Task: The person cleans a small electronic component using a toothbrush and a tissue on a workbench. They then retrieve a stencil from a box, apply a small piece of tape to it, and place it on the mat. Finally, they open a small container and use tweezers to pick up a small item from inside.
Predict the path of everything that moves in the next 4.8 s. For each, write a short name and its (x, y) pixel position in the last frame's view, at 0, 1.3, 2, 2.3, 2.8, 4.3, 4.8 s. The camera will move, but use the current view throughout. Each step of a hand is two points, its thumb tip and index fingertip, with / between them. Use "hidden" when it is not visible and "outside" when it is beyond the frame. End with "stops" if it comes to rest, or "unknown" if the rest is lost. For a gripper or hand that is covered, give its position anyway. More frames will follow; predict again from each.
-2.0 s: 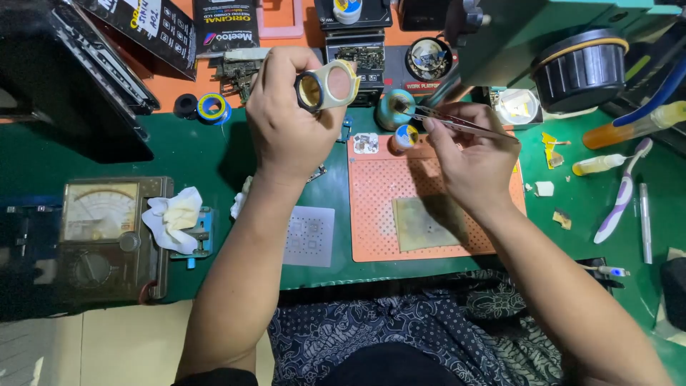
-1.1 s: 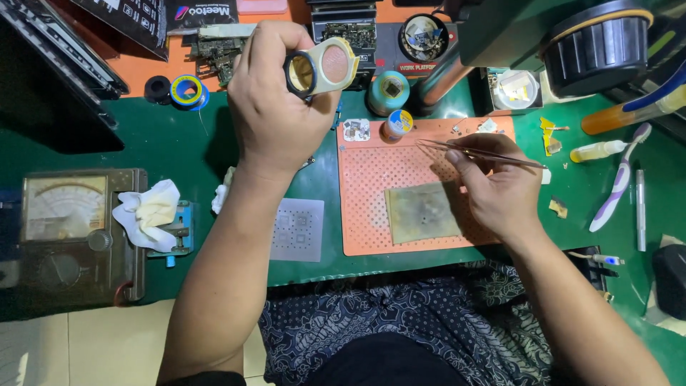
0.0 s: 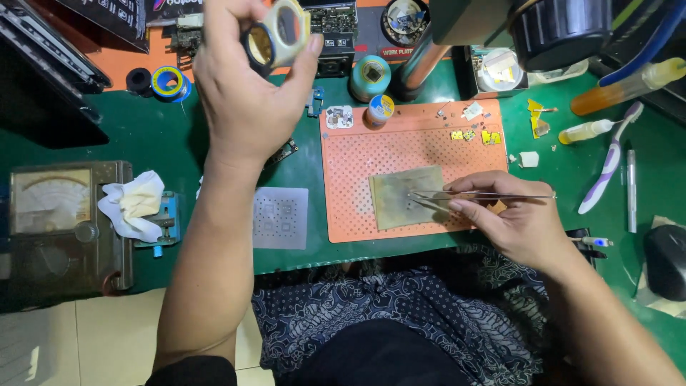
black and cream folding magnifier: (274, 38) (195, 144) stops
metal tweezers: (482, 196) (490, 342) (322, 243) (329, 222) (365, 224) stops
purple and white toothbrush: (610, 159) (610, 159) (626, 154) outside hidden (428, 227) (451, 230)
left hand: (315, 39)/(265, 27) (458, 342)/(454, 304) (376, 230)/(358, 218) (375, 216)/(357, 200) (405, 219)/(391, 208) (400, 207)/(388, 204) (399, 209)/(388, 206)
right hand: (455, 205)/(455, 191) (477, 343)/(472, 323) (626, 175)/(646, 167) outside (646, 121)/(623, 119) (459, 284)/(442, 238) (487, 284)/(467, 247)

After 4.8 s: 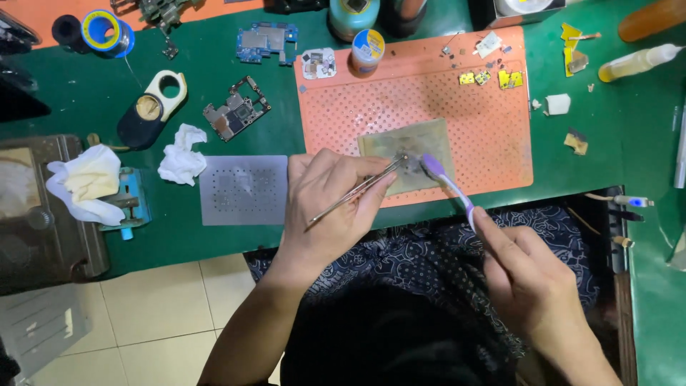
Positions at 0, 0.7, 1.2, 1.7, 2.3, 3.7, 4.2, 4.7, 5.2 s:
metal tweezers: (354, 193) (359, 191) (358, 191) (360, 194) (359, 200) (355, 205) (473, 251) (531, 256) (581, 257)
purple and white toothbrush: (459, 195) (460, 197) (460, 197) (458, 197) (433, 199) (665, 156) (662, 134) stops
small crumpled white tissue: (182, 155) (182, 155) (182, 155) (182, 155) (182, 155) (182, 155) (182, 155) (193, 153) (410, 163)
tiny electronic chip: (404, 158) (411, 158) (413, 160) (412, 158) (407, 166) (413, 172) hidden hidden hidden
left hand: (394, 178)/(380, 174) (401, 180)/(384, 171) (398, 180)/(384, 173) (399, 179)/(386, 174) (400, 180)/(388, 181) (394, 189)/(377, 179) (416, 258)/(426, 249) (176, 188)/(171, 166) (413, 193)/(401, 199)
right hand: (499, 256)/(477, 215) (488, 257)/(474, 212) (487, 257)/(475, 212) (485, 257)/(474, 211) (462, 263)/(448, 215) (664, 208)/outside (503, 270)/(531, 204) (512, 254)/(502, 234) (568, 257)/(559, 231)

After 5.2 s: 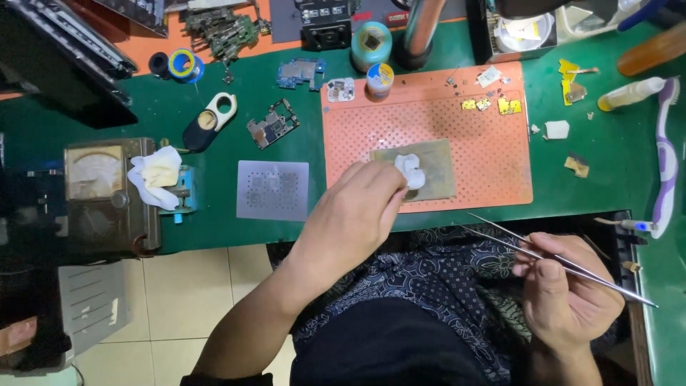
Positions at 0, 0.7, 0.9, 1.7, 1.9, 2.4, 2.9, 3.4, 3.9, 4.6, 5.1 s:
metal tweezers: (560, 262) (455, 240) (455, 241) (494, 256) (487, 252) (447, 216) (446, 220) (441, 226) (451, 231) (456, 232) (462, 232)
small crumpled white tissue: (409, 172) (400, 152) (401, 161) (419, 169) (414, 167) (380, 177) (380, 180) (379, 179) (400, 165) (375, 163) (407, 172)
left hand: (402, 191)/(392, 196) (396, 162)/(408, 158) (391, 166)/(405, 158) (406, 179)/(417, 169) (404, 176)/(414, 160) (375, 186)/(389, 179) (372, 181)/(383, 175) (372, 180)/(383, 175) (394, 173)/(399, 162) (372, 161)/(372, 141) (401, 171)/(409, 160)
right hand: (546, 260)/(542, 238) (448, 242)/(451, 230) (444, 241)/(449, 230) (481, 255)/(488, 240) (475, 249)/(482, 234) (440, 220)/(443, 208) (440, 227)/(445, 217) (435, 237)/(437, 222) (446, 243)/(443, 234) (451, 240)/(457, 225) (456, 240)/(464, 224)

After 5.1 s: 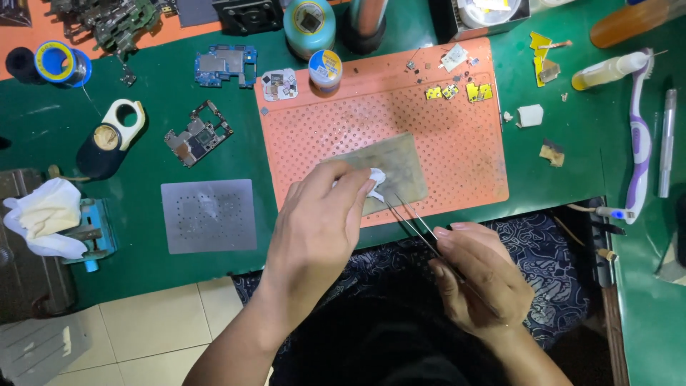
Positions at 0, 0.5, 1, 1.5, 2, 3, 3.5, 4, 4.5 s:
metal tweezers: (442, 256) (446, 258) (433, 253) (427, 241) (427, 240) (428, 241) (437, 242) (663, 182) outside
small crumpled white tissue: (373, 182) (363, 179) (366, 176) (366, 175) (365, 175) (362, 177) (317, 187) (92, 191) (111, 182)
left hand: (366, 191)/(374, 177) (350, 179)/(352, 168) (359, 191)/(359, 174) (359, 188)/(360, 175) (359, 187)/(360, 174) (353, 184)/(353, 173) (306, 191)/(306, 185) (81, 205)/(57, 208) (371, 374)/(346, 357)
right hand: (436, 266)/(444, 247) (440, 264)/(445, 248) (424, 259)/(427, 247) (418, 248)/(422, 239) (416, 246)/(422, 233) (420, 249)/(423, 240) (430, 250)/(432, 233) (632, 220)/(644, 207) (648, 148)/outside

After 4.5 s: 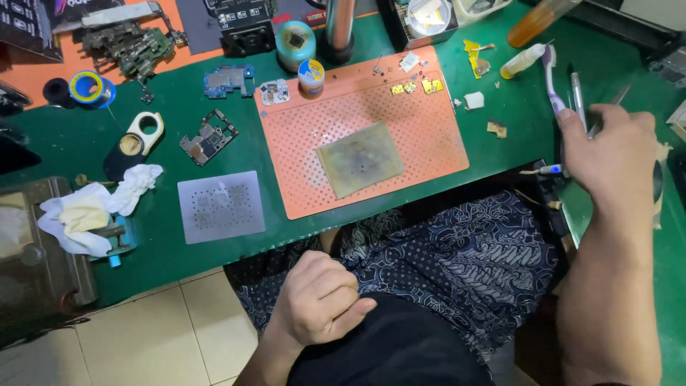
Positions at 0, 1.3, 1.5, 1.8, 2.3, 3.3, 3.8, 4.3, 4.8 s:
small piece of white tape: hidden hidden hidden hidden outside outside (552, 269) (403, 259) (367, 220)
left hand: (376, 301)/(354, 297) (399, 193)/(380, 204) (394, 192)/(376, 203) (395, 191)/(378, 203) (394, 191)/(376, 205) (396, 191)/(381, 202) (461, 277)/(467, 267) (393, 246)/(402, 252) (346, 252)/(327, 236)
right hand: (565, 114)/(596, 108) outside outside outside outside outside (578, 274)/(563, 272) (432, 268)/(426, 232) (381, 224)/(381, 208)

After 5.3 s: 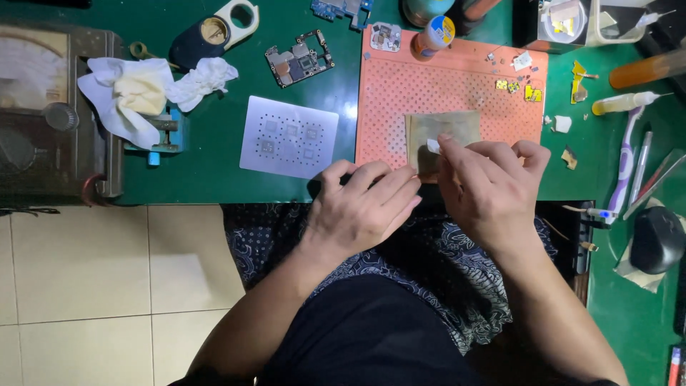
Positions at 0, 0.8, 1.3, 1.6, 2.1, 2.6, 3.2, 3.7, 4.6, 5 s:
tiny electronic chip: (448, 163) (469, 183) (467, 240) (480, 244) (513, 224) (511, 223) (502, 228) (496, 229) (491, 231) (489, 232)
small piece of white tape: (434, 146) (477, 182) (482, 245) (487, 247) (528, 227) (523, 221) (513, 227) (508, 227) (503, 228) (500, 229)
box drawer with red fragile tape: hidden hidden hidden hidden (325, 208) (327, 250) (352, 244) stops
left hand: (421, 188)/(414, 177) (464, 206)/(456, 173) (475, 257)/(466, 226) (357, 205)/(362, 191) (347, 221)/(353, 224) (344, 287)/(354, 297) (418, 259)/(410, 231) (417, 251)/(422, 241) (410, 265)/(407, 250) (392, 236)/(395, 236)
right hand: (444, 147)/(442, 140) (490, 189)/(492, 163) (491, 247)/(484, 222) (506, 251)/(496, 230) (544, 236)/(540, 219) (539, 228)/(531, 207) (529, 232)/(524, 212) (523, 231)/(520, 212) (519, 232)/(517, 211) (516, 234)/(515, 213)

